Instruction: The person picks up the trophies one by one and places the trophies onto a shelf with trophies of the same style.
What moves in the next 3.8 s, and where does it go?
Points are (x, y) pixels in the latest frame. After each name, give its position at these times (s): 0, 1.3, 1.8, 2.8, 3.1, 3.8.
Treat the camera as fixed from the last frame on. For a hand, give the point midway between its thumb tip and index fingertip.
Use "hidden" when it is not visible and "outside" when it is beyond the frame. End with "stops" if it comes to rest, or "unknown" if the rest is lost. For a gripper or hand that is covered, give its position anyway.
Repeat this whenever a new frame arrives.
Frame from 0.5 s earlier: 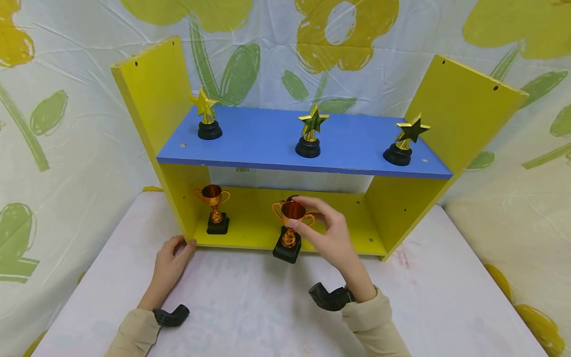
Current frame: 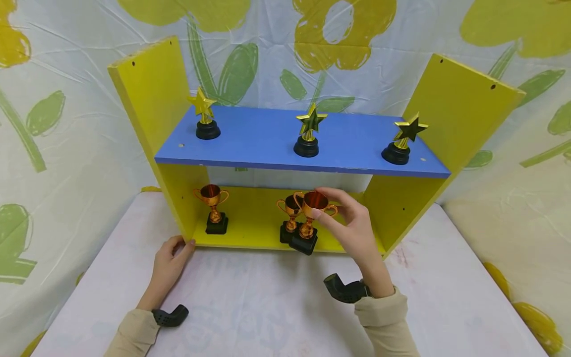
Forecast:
bronze cup trophy: (309, 224) (348, 215) (354, 218) (358, 224) stops
right hand: (324, 202) (368, 192) (374, 194) (373, 205) (375, 205) (378, 203)

